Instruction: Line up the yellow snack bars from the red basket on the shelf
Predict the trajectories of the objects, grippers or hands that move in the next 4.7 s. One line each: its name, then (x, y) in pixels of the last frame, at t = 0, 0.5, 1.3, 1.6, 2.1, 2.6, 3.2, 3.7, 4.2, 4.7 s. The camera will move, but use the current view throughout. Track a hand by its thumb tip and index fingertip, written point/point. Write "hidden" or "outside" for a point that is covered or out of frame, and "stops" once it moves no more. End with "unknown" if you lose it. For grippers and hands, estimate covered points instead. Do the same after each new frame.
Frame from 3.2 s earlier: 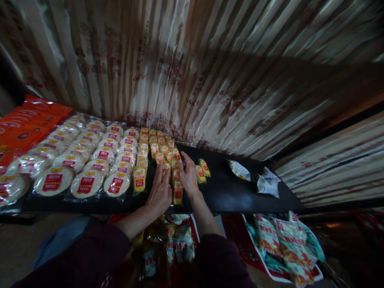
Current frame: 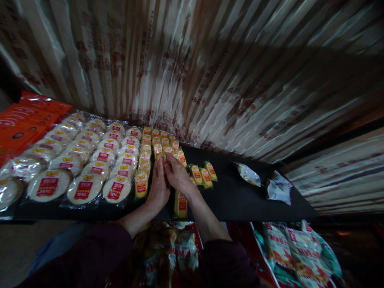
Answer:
left hand: (167, 181)/(161, 158) (164, 175)/(162, 156) (165, 197)/(167, 174) (162, 195)/(164, 171) (165, 194)/(170, 172) stops
right hand: (166, 164)/(163, 152) (166, 166)/(164, 153) (164, 166)/(162, 158) (163, 168)/(161, 159) (163, 164)/(164, 154) (163, 161)/(164, 153) (162, 155)/(163, 148) (160, 151)/(162, 146) (160, 151)/(162, 146) (161, 147)/(163, 141)

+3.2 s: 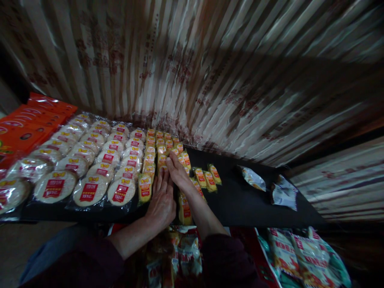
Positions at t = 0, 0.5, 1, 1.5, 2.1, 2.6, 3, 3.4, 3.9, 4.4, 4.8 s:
left hand: (169, 200)/(174, 174) (169, 200)/(173, 174) (168, 198)/(173, 173) (169, 198)/(173, 173) (169, 197)/(173, 176) (169, 198)/(172, 175) (170, 196)/(172, 175) (170, 194)/(172, 174) (170, 197)/(174, 175) (168, 203)/(175, 184) (167, 205)/(176, 184)
right hand: (167, 157)/(167, 151) (165, 154)/(166, 148) (165, 154)/(166, 149) (166, 149)/(168, 144) (165, 133)/(165, 130) (162, 129)/(163, 128) (164, 128)/(165, 126) (161, 129)/(164, 124) unknown

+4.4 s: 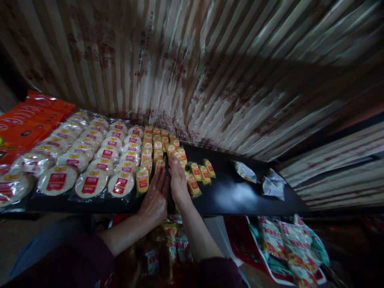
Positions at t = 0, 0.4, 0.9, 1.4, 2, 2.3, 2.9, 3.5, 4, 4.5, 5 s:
left hand: (166, 194)/(172, 176) (165, 196)/(173, 177) (166, 196)/(174, 177) (172, 197)/(177, 180) (185, 207)/(189, 185) (188, 196)/(190, 176) (184, 188)/(184, 172) (181, 187)/(183, 172) (180, 186)/(183, 171) (184, 193)/(185, 176) (184, 194)/(184, 174)
right hand: (176, 161)/(172, 154) (171, 163)/(167, 158) (168, 166)/(167, 158) (184, 159)/(186, 150) (195, 158)/(193, 153) (188, 147)/(188, 145) unknown

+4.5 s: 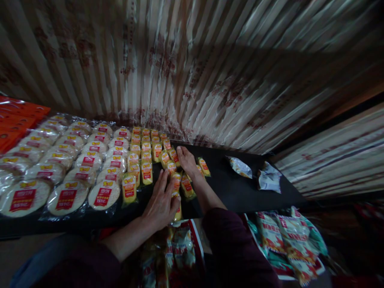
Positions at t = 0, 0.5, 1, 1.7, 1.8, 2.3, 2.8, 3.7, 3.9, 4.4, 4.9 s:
yellow snack bar with red label: (176, 182) (176, 182) (176, 182) (176, 182) (176, 182) hidden hidden hidden hidden (166, 188) (167, 190)
yellow snack bar with red label: (171, 168) (171, 168) (171, 168) (171, 168) (171, 168) (169, 169) (165, 169) (160, 167) (158, 168) (160, 171) (160, 173)
left hand: (176, 197)/(176, 179) (176, 199)/(174, 176) (176, 198)/(175, 177) (176, 199)/(175, 177) (177, 200)/(174, 178) (174, 200)/(171, 176) (168, 199)/(167, 174) (164, 198)/(163, 175) (163, 199)/(164, 175) (165, 201)/(164, 178) (165, 204)/(165, 183)
right hand: (178, 148)/(175, 149) (171, 155)/(173, 148) (171, 150)/(171, 148) (177, 152)/(176, 147) (178, 156)/(177, 151) (173, 168)/(171, 162) (165, 167)/(166, 161) (163, 166)/(161, 161) (168, 170)/(167, 162) (183, 195)/(179, 185) (182, 196)/(184, 183)

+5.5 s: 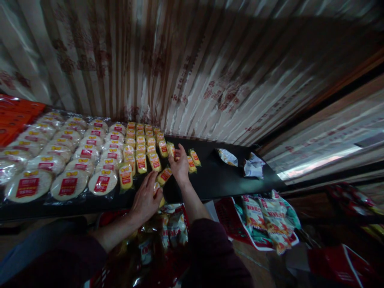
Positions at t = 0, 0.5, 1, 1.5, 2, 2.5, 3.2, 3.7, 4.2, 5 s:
yellow snack bar with red label: (172, 151) (166, 150) (164, 151) (165, 150) (164, 148) (163, 149) (162, 150) stops
left hand: (159, 187)/(158, 172) (159, 188)/(163, 175) (160, 189)/(163, 175) (160, 188)/(163, 174) (160, 188)/(162, 175) (160, 188)/(163, 175) (161, 188)/(163, 174) (156, 188)/(157, 172) (154, 184)/(154, 165) (155, 181)/(157, 161)
right hand: (172, 156)/(179, 145) (165, 154)/(169, 146) (161, 153)/(168, 145) (161, 150)/(169, 142) (161, 147)/(172, 138) (158, 145)/(170, 135) (163, 149)/(168, 140) (152, 164)/(157, 154) (155, 163)/(158, 159) (156, 165)/(155, 158)

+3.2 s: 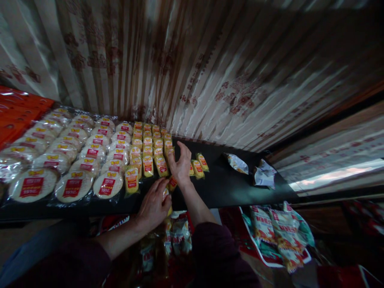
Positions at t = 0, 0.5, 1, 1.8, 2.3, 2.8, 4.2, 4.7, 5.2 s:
yellow snack bar with red label: (168, 205) (168, 205) (168, 205) (168, 205) (168, 205) (168, 205) (167, 243) (177, 213) (172, 200)
yellow snack bar with red label: (172, 183) hidden hidden hidden hidden (174, 184) (174, 203) (181, 175) (175, 168)
left hand: (167, 195)/(170, 180) (162, 194)/(164, 177) (161, 189)/(161, 169) (161, 186)/(164, 165) (161, 187)/(163, 165) (163, 192)/(165, 176) (169, 227)/(174, 210) (177, 197)/(182, 182) (172, 188)/(176, 174)
right hand: (171, 153)/(177, 143) (159, 168)/(165, 157) (162, 167)/(165, 162) (163, 169)/(162, 161) (164, 169)/(164, 160) (178, 191)/(180, 180) (174, 209)/(173, 199) (182, 184)/(182, 172) (178, 178)/(177, 166)

